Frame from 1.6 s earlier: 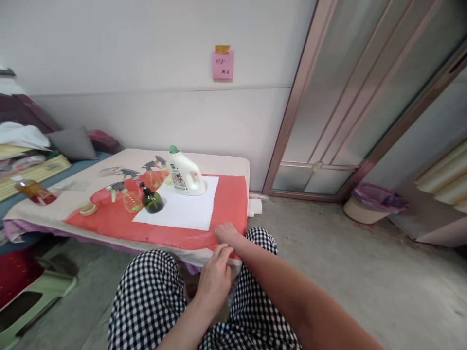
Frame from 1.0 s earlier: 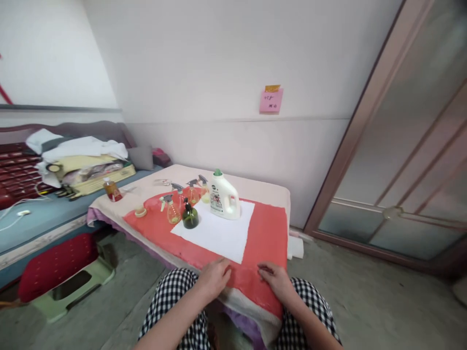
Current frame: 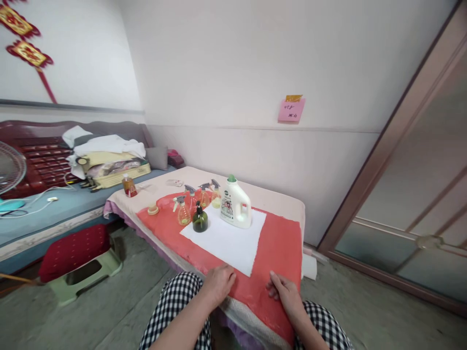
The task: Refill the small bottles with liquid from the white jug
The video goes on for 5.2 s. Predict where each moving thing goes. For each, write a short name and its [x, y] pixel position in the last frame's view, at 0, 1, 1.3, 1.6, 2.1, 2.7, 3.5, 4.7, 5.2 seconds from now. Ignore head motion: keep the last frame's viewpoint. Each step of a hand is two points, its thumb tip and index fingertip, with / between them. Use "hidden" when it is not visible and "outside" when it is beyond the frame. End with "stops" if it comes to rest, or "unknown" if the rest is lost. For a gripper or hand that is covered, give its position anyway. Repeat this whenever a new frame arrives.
dark green round bottle: [200, 222] [200, 222] [200, 222] [200, 222] [200, 222] [200, 222] [202, 220] [256, 278] [250, 260]
black spray head with tube: [198, 207] [198, 207] [198, 207] [198, 207] [198, 207] [198, 207] [199, 207] [245, 257] [189, 232]
left hand: [233, 273]/[233, 278] [233, 276]/[237, 263] [239, 274]/[236, 271] [231, 260]/[231, 276] [216, 247]/[225, 268] [216, 247]/[225, 269] [207, 216]/[195, 212] [253, 264]/[252, 256] [196, 228]/[197, 230]
right hand: [272, 270]/[270, 287] [272, 270]/[267, 287] [275, 271]/[268, 290] [276, 272]/[271, 301] [277, 270]/[269, 299] [275, 271]/[269, 299] [263, 273]/[264, 293] [252, 293]/[258, 261] [245, 270]/[257, 248]

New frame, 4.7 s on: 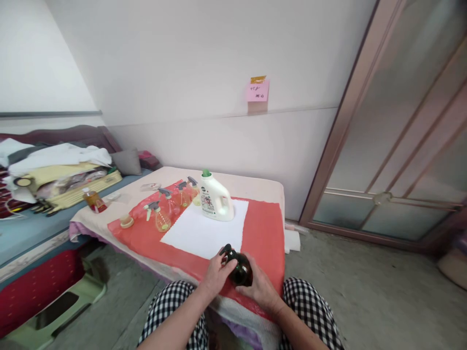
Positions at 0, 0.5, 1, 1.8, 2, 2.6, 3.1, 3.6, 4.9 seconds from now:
dark green round bottle: [242, 271] [234, 254] [217, 241] stops
black spray head with tube: [227, 254] [163, 241] [163, 240] [173, 230] [172, 231] [173, 235] stops
white jug with green spout: [215, 198] [215, 198] [215, 198] [221, 195] [239, 199] [269, 227] [267, 226] [266, 224] [267, 220]
left hand: [235, 260]/[235, 250] [172, 235]/[175, 237] [173, 235]/[175, 238] [182, 229]/[182, 231] [182, 230]/[182, 231] [181, 233]/[183, 235] stops
right hand: [239, 287]/[242, 253] [230, 266]/[240, 241] [219, 242]/[229, 227] [215, 191]/[222, 189] [232, 207]/[243, 186] [253, 233]/[247, 209] [252, 231]/[243, 208] [252, 229]/[240, 207] [252, 227]/[240, 205]

